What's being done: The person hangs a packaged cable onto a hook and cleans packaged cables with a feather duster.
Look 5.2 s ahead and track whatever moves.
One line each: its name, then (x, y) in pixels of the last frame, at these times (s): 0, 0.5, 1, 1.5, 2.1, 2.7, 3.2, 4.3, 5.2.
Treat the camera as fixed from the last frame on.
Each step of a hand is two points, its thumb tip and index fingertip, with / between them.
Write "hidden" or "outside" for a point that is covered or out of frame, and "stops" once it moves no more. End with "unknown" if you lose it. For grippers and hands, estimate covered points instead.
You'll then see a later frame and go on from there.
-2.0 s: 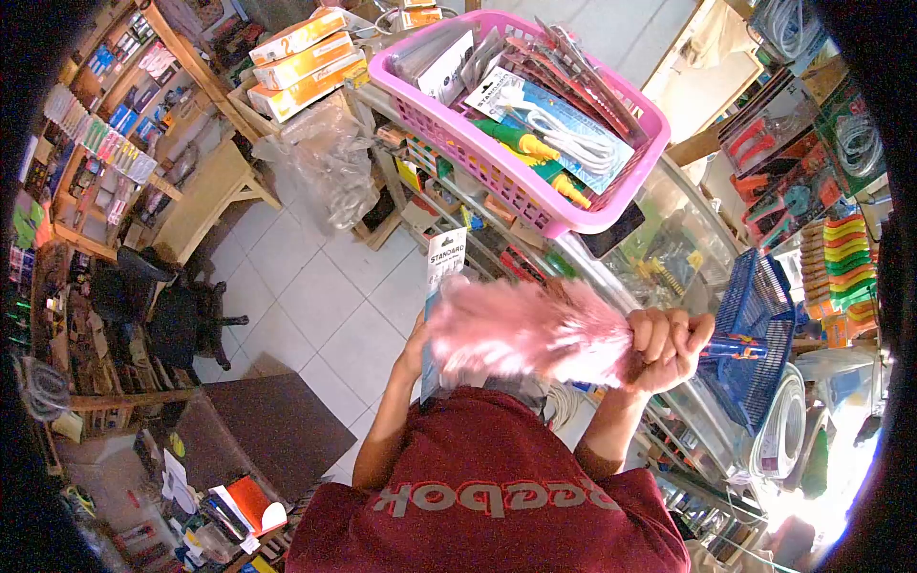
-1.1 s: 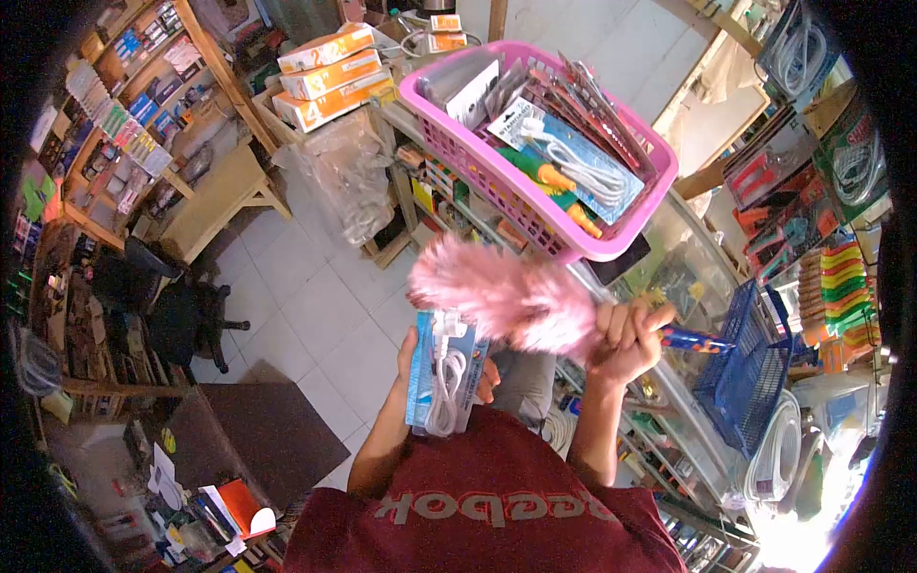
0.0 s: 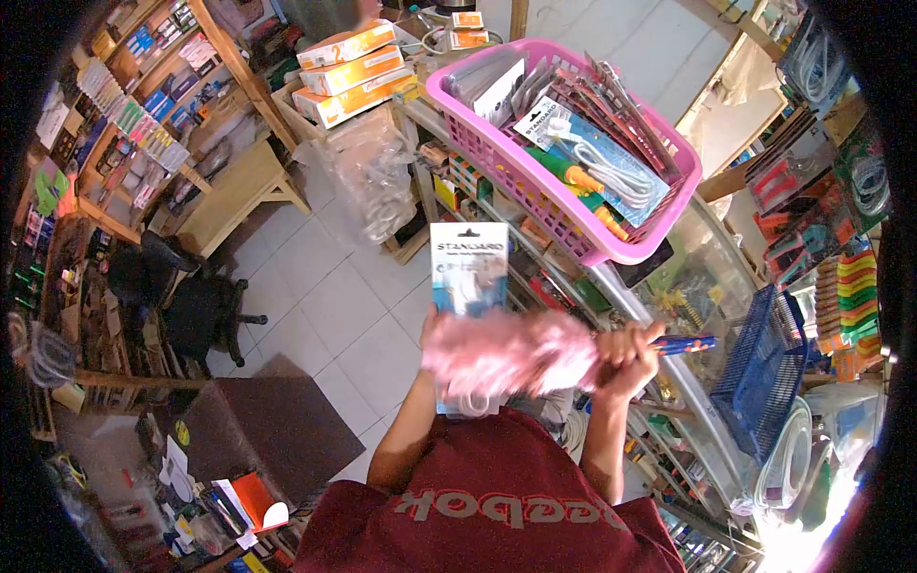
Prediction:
pink feather duster: (537, 354) (568, 325) (575, 310) (567, 307) (567, 306) (567, 303) (560, 321) (530, 382) (484, 396)
white cable in blue package: (470, 308) (498, 337) (499, 359) (496, 345) (494, 351) (495, 346) (487, 337) (421, 335) (352, 396)
left hand: (434, 310)/(479, 297) (442, 313)/(511, 309) (447, 324)/(519, 328) (455, 320)/(529, 342) (460, 320)/(531, 339) (461, 315)/(532, 330) (451, 312)/(487, 302) (376, 323)/(436, 304) (322, 404)/(358, 366)
right hand: (642, 332)/(649, 340) (677, 304)/(681, 314) (690, 293)/(691, 305) (671, 308)/(673, 316) (667, 313)/(671, 322) (664, 310)/(667, 319) (658, 319)/(662, 324) (597, 346)/(603, 347) (529, 323)/(537, 321)

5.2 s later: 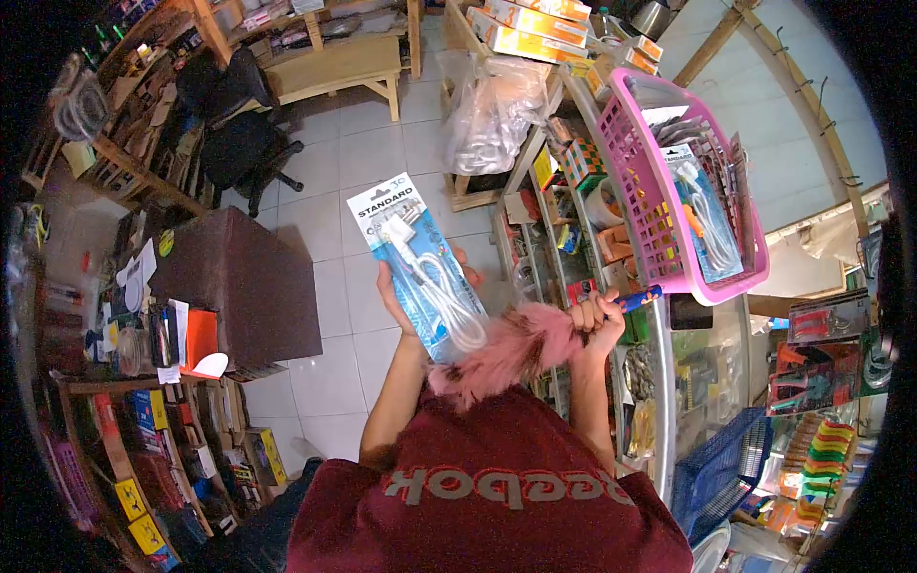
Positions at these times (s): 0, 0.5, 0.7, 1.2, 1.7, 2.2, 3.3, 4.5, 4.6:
pink feather duster: (527, 344) (564, 310) (605, 283) (610, 279) (576, 303) (566, 335) (566, 350) (640, 342) (647, 340)
white cable in blue package: (418, 269) (462, 280) (495, 304) (512, 313) (501, 328) (485, 278) (464, 269) (541, 326) (545, 325)
left hand: (380, 261)/(444, 244) (439, 272)/(478, 253) (486, 286)/(502, 271) (506, 279)/(516, 265) (492, 276)/(508, 267) (459, 253)/(496, 265) (433, 240)/(480, 253) (533, 294)/(557, 311) (536, 294)/(558, 314)
right hand: (605, 300)/(612, 302) (660, 302)/(663, 306) (705, 310)/(705, 320) (683, 321)/(684, 324) (646, 327)/(646, 330) (638, 334)/(639, 339) (646, 353)/(646, 357) (692, 361)/(688, 357) (700, 362)/(698, 358)

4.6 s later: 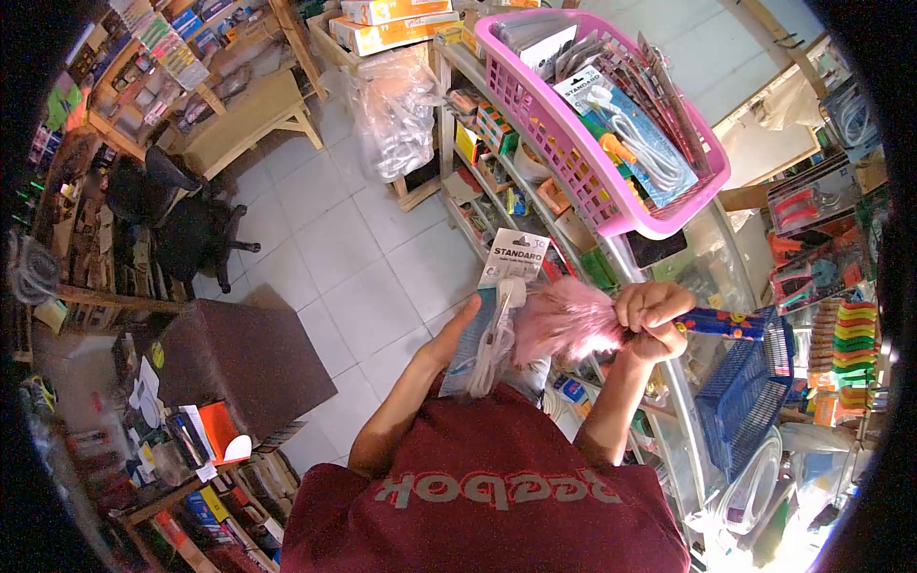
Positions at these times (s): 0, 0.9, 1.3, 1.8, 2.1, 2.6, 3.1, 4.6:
pink feather duster: (585, 318) (567, 277) (504, 307) (504, 337) (551, 336) (522, 336) (531, 336) (508, 322)
white cable in blue package: (494, 318) (440, 329) (434, 336) (442, 350) (404, 317) (404, 318) (411, 310) (451, 282)
left hand: (471, 293)/(507, 299) (416, 315)/(450, 309) (421, 313)/(435, 291) (423, 306)/(446, 298) (374, 300)/(418, 294) (376, 300)/(423, 299) (381, 291)/(424, 292) (425, 256)/(472, 267)
right hand: (658, 323)/(653, 320) (664, 292)/(673, 293) (603, 349)/(602, 349) (646, 384)/(640, 376) (642, 331)/(650, 324) (528, 328)/(538, 304) (534, 310)/(549, 300) (553, 332)/(514, 335)

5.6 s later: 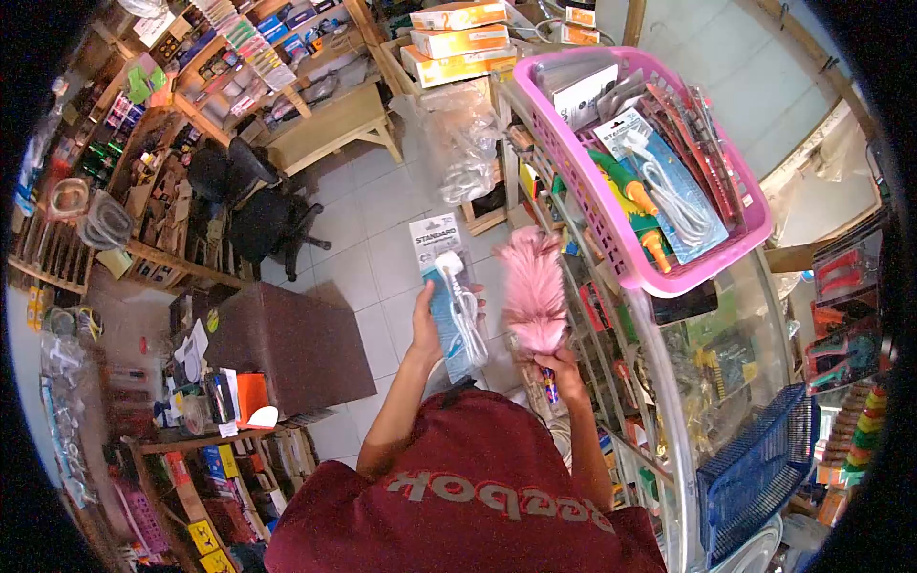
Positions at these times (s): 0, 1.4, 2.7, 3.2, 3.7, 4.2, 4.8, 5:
pink feather duster: (534, 298) (470, 264) (485, 304) (512, 317) (512, 364) (559, 396) hidden hidden
white cable in blue package: (450, 298) (438, 274) (410, 265) (450, 258) (533, 171) hidden hidden hidden
left hand: (428, 281)/(468, 279) (403, 261)/(429, 259) (383, 254)/(413, 245) (420, 242)/(450, 232) (466, 140)/(576, 140) unknown
right hand: (539, 358)/(535, 353) (484, 321)/(492, 323) (500, 370)/(503, 356) (510, 378)/(517, 366) (521, 397)/(526, 395) (555, 419)/(561, 419) (567, 408)/(579, 405) (568, 408)/(581, 403)

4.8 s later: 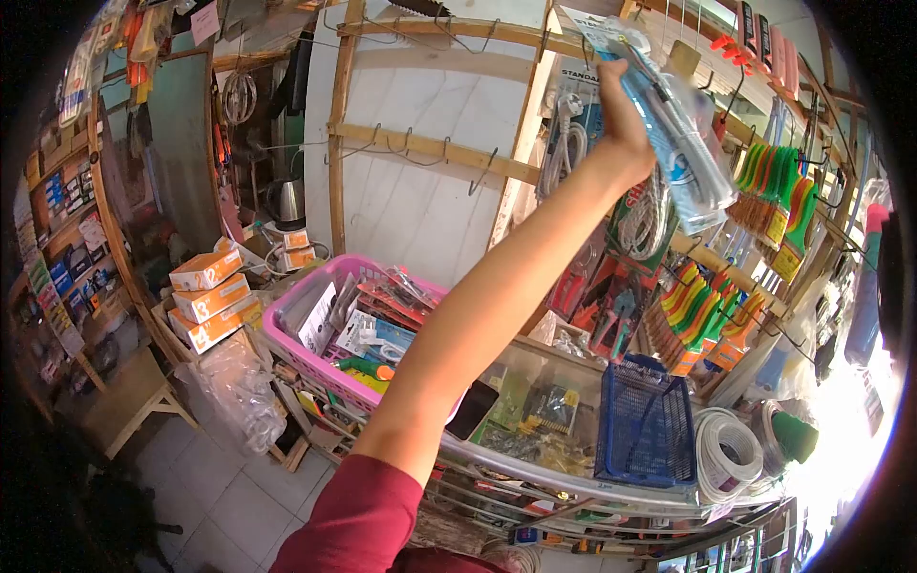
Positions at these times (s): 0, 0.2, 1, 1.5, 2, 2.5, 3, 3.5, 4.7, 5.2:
pink feather duster: hidden hidden (484, 557) (481, 567) (479, 568) (480, 568) (480, 565) (487, 558) (383, 533) (314, 558)
white cable in blue package: (662, 126) (674, 104) (661, 123) (609, 158) (593, 151) (555, 207) (543, 203) (531, 199) stops
white cable in blue package: (375, 338) (375, 338) (375, 338) (375, 338) (375, 338) (375, 338) (375, 338) (427, 357) outside outside
left hand: (620, 59)/(681, 85) (621, 45)/(672, 66) (586, 59)/(643, 71) (583, 111)/(607, 123) (570, 114)/(596, 145) (534, 144)/(538, 143) (445, 345)/(466, 318) (419, 376)/(439, 344) outside outside
right hand: (470, 537)/(477, 529) (470, 536)/(477, 527) (474, 542)/(480, 530) (471, 551)/(478, 538) (464, 569)/(471, 550) outside/(470, 557) (464, 568)/(471, 551) (474, 562)/(480, 547) (412, 564)/(407, 559) outside

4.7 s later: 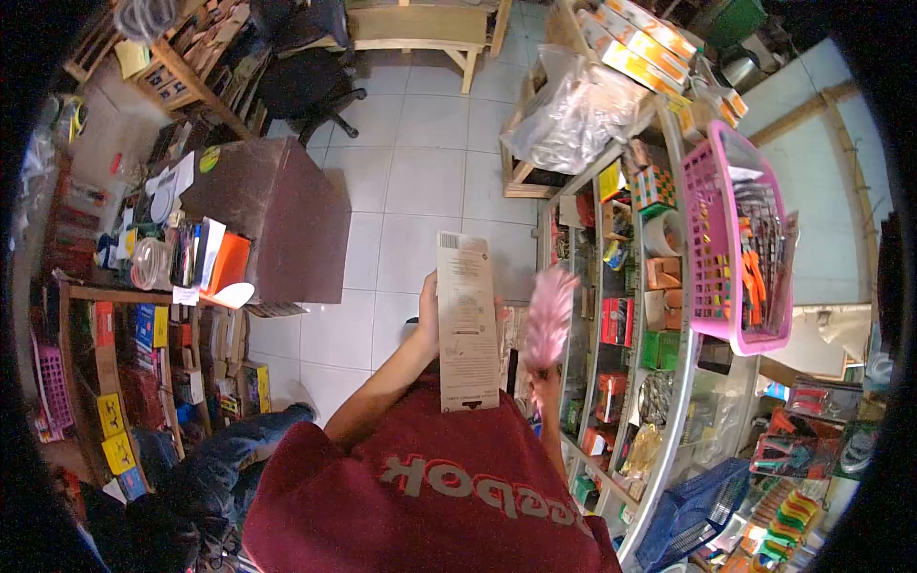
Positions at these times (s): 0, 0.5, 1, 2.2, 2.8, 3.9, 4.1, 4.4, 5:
pink feather duster: (549, 322) (515, 281) (507, 324) (648, 466) (659, 414) (647, 420) (631, 405) (647, 420) (661, 417)
white cable in blue package: (467, 322) (392, 296) (446, 317) (675, 419) (696, 401) (704, 396) stops
left hand: (440, 268)/(489, 271) (374, 264)/(410, 268) (439, 283)/(466, 297) (666, 377)/(666, 407) (684, 393)/(693, 367) (674, 375)/(685, 367) (672, 376)/(684, 368) (671, 379)/(679, 376) (672, 372)/(679, 367)
right hand: (527, 364)/(529, 357) (480, 323)/(493, 306) (499, 370)/(513, 360) (598, 475)/(594, 477) (614, 458)/(612, 461) (597, 446)/(592, 448) (596, 445)/(592, 442) (600, 449)/(594, 454) (610, 451)/(604, 456)

